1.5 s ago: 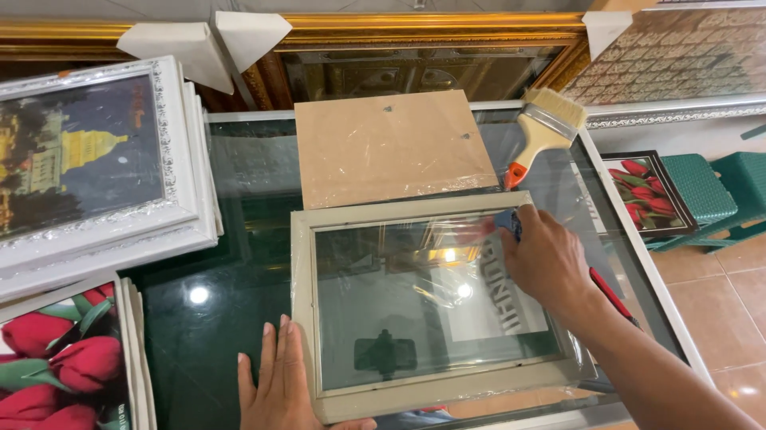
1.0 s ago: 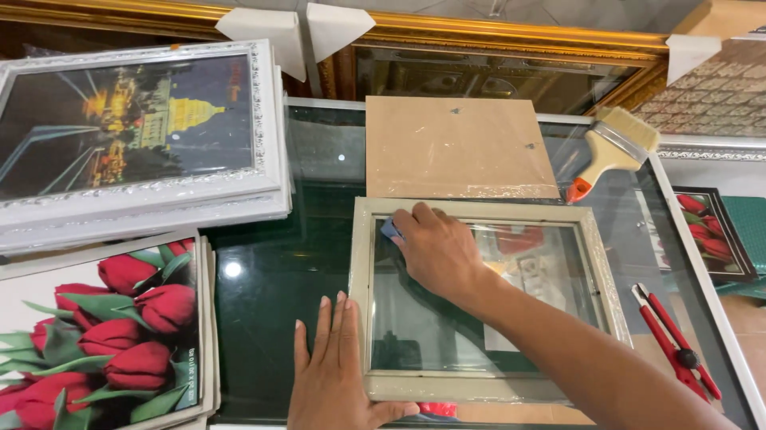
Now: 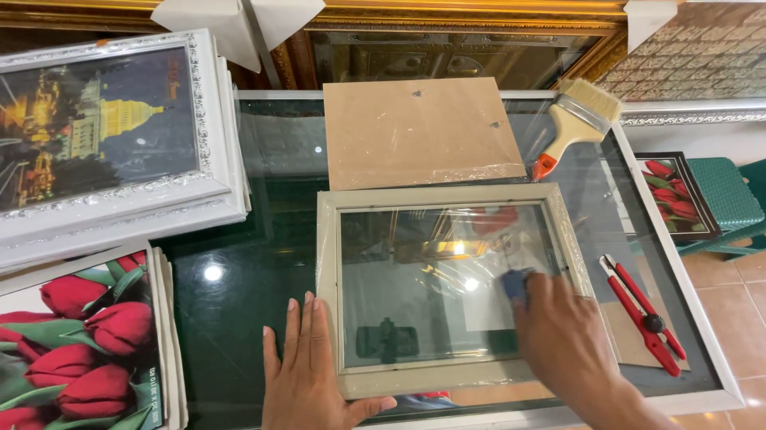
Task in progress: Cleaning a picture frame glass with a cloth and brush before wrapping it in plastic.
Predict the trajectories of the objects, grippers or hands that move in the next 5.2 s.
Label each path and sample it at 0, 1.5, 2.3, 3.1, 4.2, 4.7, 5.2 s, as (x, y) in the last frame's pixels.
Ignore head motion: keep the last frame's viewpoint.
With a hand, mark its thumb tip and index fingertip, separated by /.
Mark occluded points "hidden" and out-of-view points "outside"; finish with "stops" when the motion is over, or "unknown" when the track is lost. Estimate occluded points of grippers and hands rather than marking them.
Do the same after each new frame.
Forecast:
blue cleaning cloth: (516, 284) (522, 226) (449, 220) (542, 200) (501, 231) (552, 262) (585, 311)
left hand: (396, 397)/(318, 303) (386, 395)/(295, 304) (451, 230)/(440, 208) (548, 215)/(541, 205) (495, 243)/(494, 221) (552, 284)/(552, 263) (580, 322)/(588, 305)
right hand: (517, 304)/(529, 293) (525, 232)/(533, 229) (564, 199)/(568, 189) (556, 206)/(555, 182) (559, 206)/(558, 181) (556, 204)/(556, 181) (553, 209)/(555, 183)

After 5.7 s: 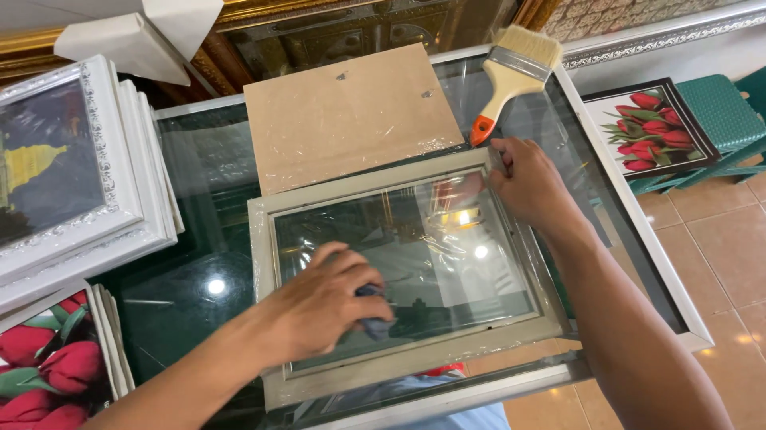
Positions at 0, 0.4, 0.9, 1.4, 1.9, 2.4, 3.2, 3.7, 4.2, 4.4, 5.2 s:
blue cleaning cloth: (372, 311) (425, 279) (360, 263) (374, 266) (429, 212) (450, 203) (276, 234) (447, 238) (356, 215) (464, 185) (370, 243)
left hand: (358, 328)/(390, 321) (415, 293)/(433, 280) (355, 271)/(363, 252) (348, 239)/(381, 232) (260, 298)/(244, 262) (261, 302)/(258, 260) (264, 303)/(244, 261) (266, 302)/(243, 260) (269, 302)/(248, 258) (271, 298)/(242, 252) (351, 397)/(251, 306)
right hand: (499, 175)/(492, 149) (491, 177)/(494, 150) (493, 178)/(495, 150) (373, 257)/(365, 212) (437, 223)/(447, 209) (470, 221)/(468, 212) (294, 239)/(284, 226) (449, 249)/(462, 233) (373, 231)/(374, 218) (468, 200)/(485, 193) (386, 253)/(380, 236)

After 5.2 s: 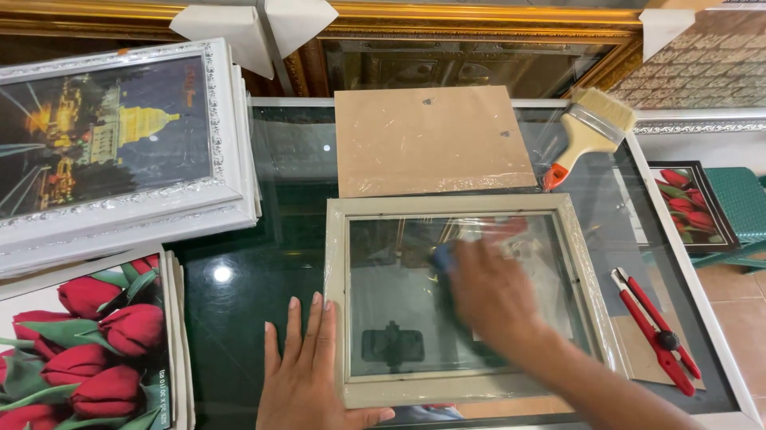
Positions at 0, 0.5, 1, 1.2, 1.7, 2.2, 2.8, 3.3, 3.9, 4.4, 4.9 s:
blue cleaning cloth: (444, 259) (359, 298) (535, 228) (486, 233) (527, 231) (370, 247) (355, 242) (353, 231) (374, 346) (398, 319) (456, 242)
right hand: (460, 272)/(453, 254) (382, 304)/(365, 285) (537, 237)/(550, 235) (500, 245)/(503, 236) (534, 240)/(541, 231) (382, 248)/(367, 233) (375, 239)/(353, 230) (366, 238)/(350, 224) (379, 352)/(364, 348) (426, 337)/(401, 299) (481, 266)/(473, 238)

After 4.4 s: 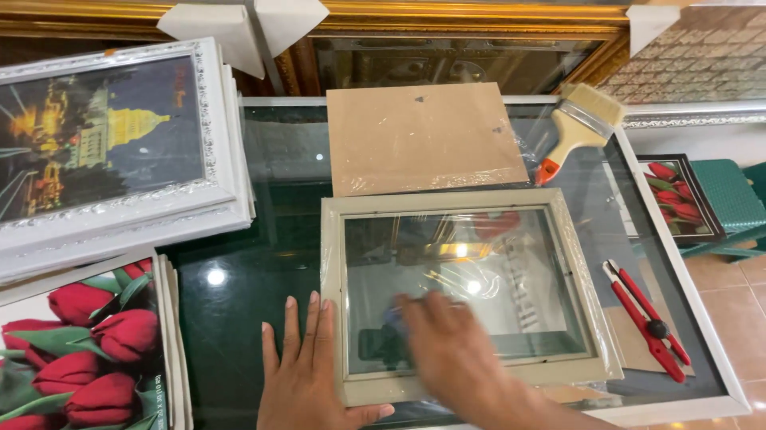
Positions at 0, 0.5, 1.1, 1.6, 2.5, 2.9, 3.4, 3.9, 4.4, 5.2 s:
blue cleaning cloth: (396, 317) (454, 240) (520, 227) (515, 245) (409, 291) (351, 325) (431, 284) (577, 237) (544, 334) (551, 254)
right hand: (424, 334)/(399, 297) (477, 263)/(469, 236) (528, 240)/(519, 215) (546, 255)/(505, 234) (448, 310)/(408, 281) (384, 335)/(347, 321) (455, 300)/(444, 280) (573, 251)/(568, 215) (583, 353)/(544, 323) (557, 264)/(569, 263)

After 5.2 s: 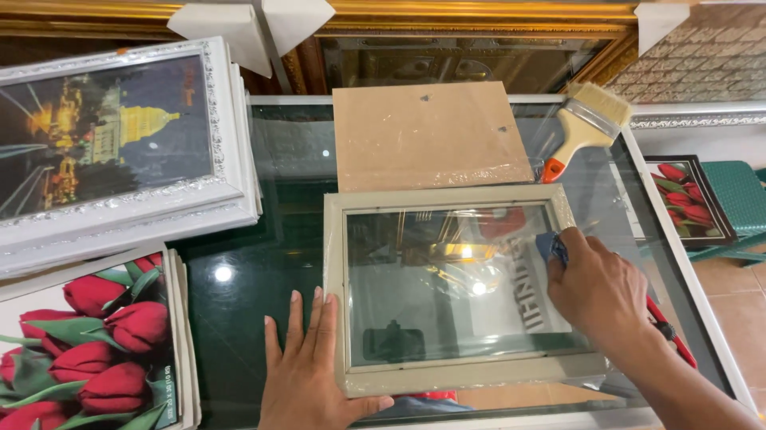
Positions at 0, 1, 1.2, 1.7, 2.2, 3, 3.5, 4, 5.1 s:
blue cleaning cloth: (551, 247) (342, 228) (371, 350) (653, 218) (658, 226) stops
wide paintbrush with orange-tipped handle: (586, 128) (586, 128) (586, 128) (586, 128) (598, 123) (424, 238) (378, 342) (577, 107) (598, 108)
left hand: (393, 397)/(329, 295) (396, 394)/(329, 295) (395, 392)/(330, 296) (380, 400)/(322, 300) (383, 403)/(328, 303) (388, 397)/(315, 300) (357, 366)/(319, 302) (382, 393)/(309, 303) unknown
right hand: (556, 258)/(568, 257) (377, 224)/(359, 220) (394, 343)/(372, 333) (620, 202)/(634, 193) (584, 150)/(581, 129) (434, 225)/(429, 222) (362, 386)/(367, 376) (589, 115)/(581, 116) (581, 67)/(597, 75)

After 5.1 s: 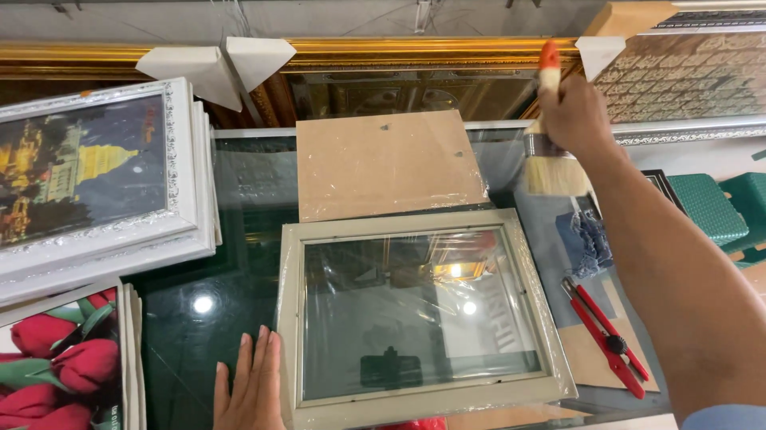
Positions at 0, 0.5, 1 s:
wide paintbrush with orange-tipped handle: (552, 134) (538, 182) (538, 182)
right hand: (529, 97)/(546, 103) (639, 166)/(656, 159) (595, 251)/(620, 230)

